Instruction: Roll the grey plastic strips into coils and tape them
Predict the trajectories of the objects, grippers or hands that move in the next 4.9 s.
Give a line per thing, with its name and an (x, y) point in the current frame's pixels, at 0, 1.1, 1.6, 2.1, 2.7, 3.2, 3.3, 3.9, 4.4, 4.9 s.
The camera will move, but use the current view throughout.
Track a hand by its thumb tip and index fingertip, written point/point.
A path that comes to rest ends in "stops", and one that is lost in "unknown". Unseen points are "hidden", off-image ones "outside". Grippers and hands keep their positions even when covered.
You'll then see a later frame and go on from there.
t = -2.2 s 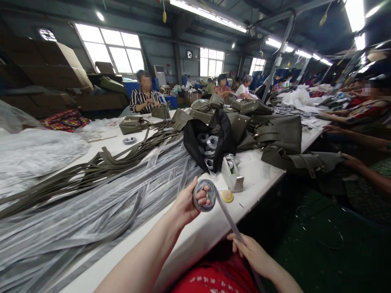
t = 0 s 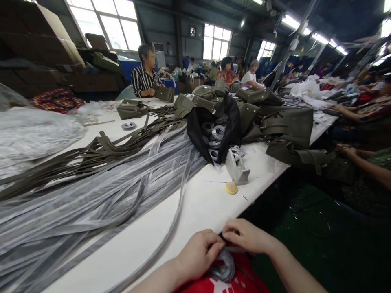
grey plastic-wrapped strip: (222, 265) (214, 258) (215, 255) (208, 249) (209, 227) (211, 228) (212, 229) (221, 255) (223, 255) (211, 243)
white and brown paper band: (214, 181) (202, 196) (205, 190) (214, 183) (232, 237) (221, 229) (223, 230) (225, 231) (221, 254) (209, 235)
left hand: (223, 242)/(228, 250) (216, 235)/(219, 243) (216, 234)/(219, 240) (212, 223)/(212, 236) (208, 207)/(210, 212) (213, 208)/(214, 214) (214, 209)/(216, 215) (231, 242)/(228, 245) (226, 238)/(229, 242) (214, 217)/(214, 224)
right hand: (223, 231)/(225, 235) (209, 198)/(209, 201) (212, 193)/(211, 196) (220, 191)/(217, 193) (226, 234)/(231, 243) (223, 232)/(225, 238) (225, 233)/(227, 240) (224, 221)/(227, 221) (220, 226)/(224, 236) (222, 245)/(212, 238)

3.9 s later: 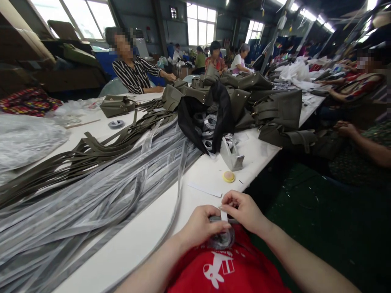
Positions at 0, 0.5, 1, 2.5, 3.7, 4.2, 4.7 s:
grey plastic-wrapped strip: (221, 236) (223, 236) (211, 227) (221, 241) hidden hidden hidden
white and brown paper band: (224, 215) (220, 235) (207, 220) (220, 226) hidden hidden hidden
left hand: (229, 223)/(227, 226) (225, 221)/(228, 224) (212, 204)/(214, 210) (224, 233)/(222, 225) unknown
right hand: (222, 206)/(224, 205) (219, 211)/(223, 220) (221, 228)/(212, 222) (227, 225)/(227, 228) (238, 155)/(237, 157) unknown

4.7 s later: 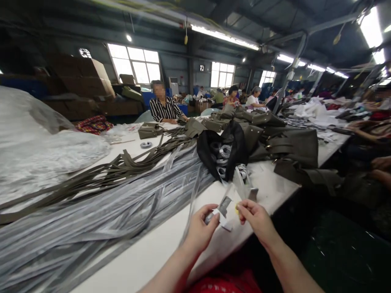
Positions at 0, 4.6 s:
right hand: (237, 205)/(238, 212) (214, 175)/(213, 175)

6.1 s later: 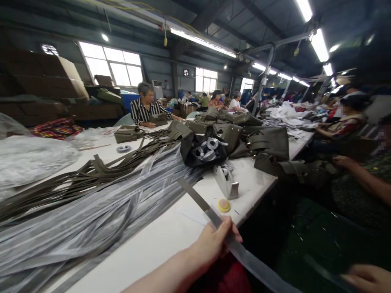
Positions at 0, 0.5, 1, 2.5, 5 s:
grey plastic-wrapped strip: (235, 247) (245, 274) (255, 282) outside (229, 222)
left hand: (234, 217)/(240, 238) (264, 287)/outside unknown

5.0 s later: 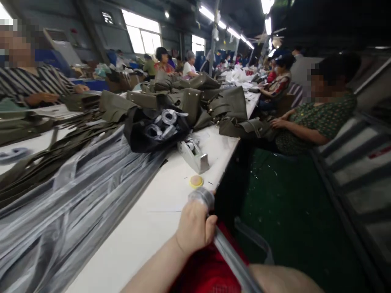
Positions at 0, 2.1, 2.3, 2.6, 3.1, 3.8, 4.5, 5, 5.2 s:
grey plastic-wrapped strip: (202, 200) (247, 237) (235, 244) (231, 229) (194, 270) (170, 245) (170, 245) (152, 240) (152, 242)
white and brown paper band: (166, 211) (166, 211) (166, 211) (166, 211) (166, 211) (162, 210) (163, 205) (163, 210) (155, 232)
right hand: (251, 292)/outside (255, 236)/(247, 222) (247, 236)/(238, 224) (243, 227)/(225, 239) (198, 256)/(198, 258) (168, 212)/(169, 214) (171, 206)/(169, 207) (168, 210)/(165, 215) (159, 235)/(158, 232)

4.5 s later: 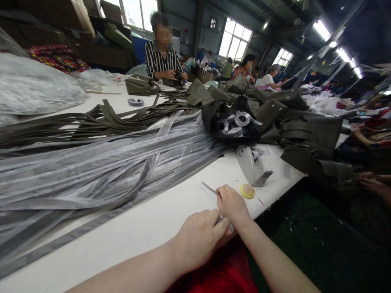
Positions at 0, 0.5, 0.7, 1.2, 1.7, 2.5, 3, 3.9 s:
grey plastic-wrapped strip: (225, 228) (203, 212) (203, 213) (205, 227) (207, 229) (223, 248) (243, 266) (228, 270)
white and brown paper band: (212, 190) (229, 195) (217, 209) (215, 215) (214, 221) (227, 230) (242, 225) (235, 239)
left hand: (230, 234)/(226, 228) (204, 188)/(206, 194) (203, 189)/(205, 196) (210, 198)/(213, 201) (214, 199)/(214, 208) (227, 218)/(225, 233) (247, 268)/(248, 259) (240, 259)/(234, 235)
right hand: (219, 195)/(217, 195) (240, 199)/(227, 201) (224, 214)/(219, 210) (210, 213)/(209, 218) (210, 217)/(209, 221) (233, 230)/(233, 237) (233, 232)/(229, 240) (235, 241)/(230, 240)

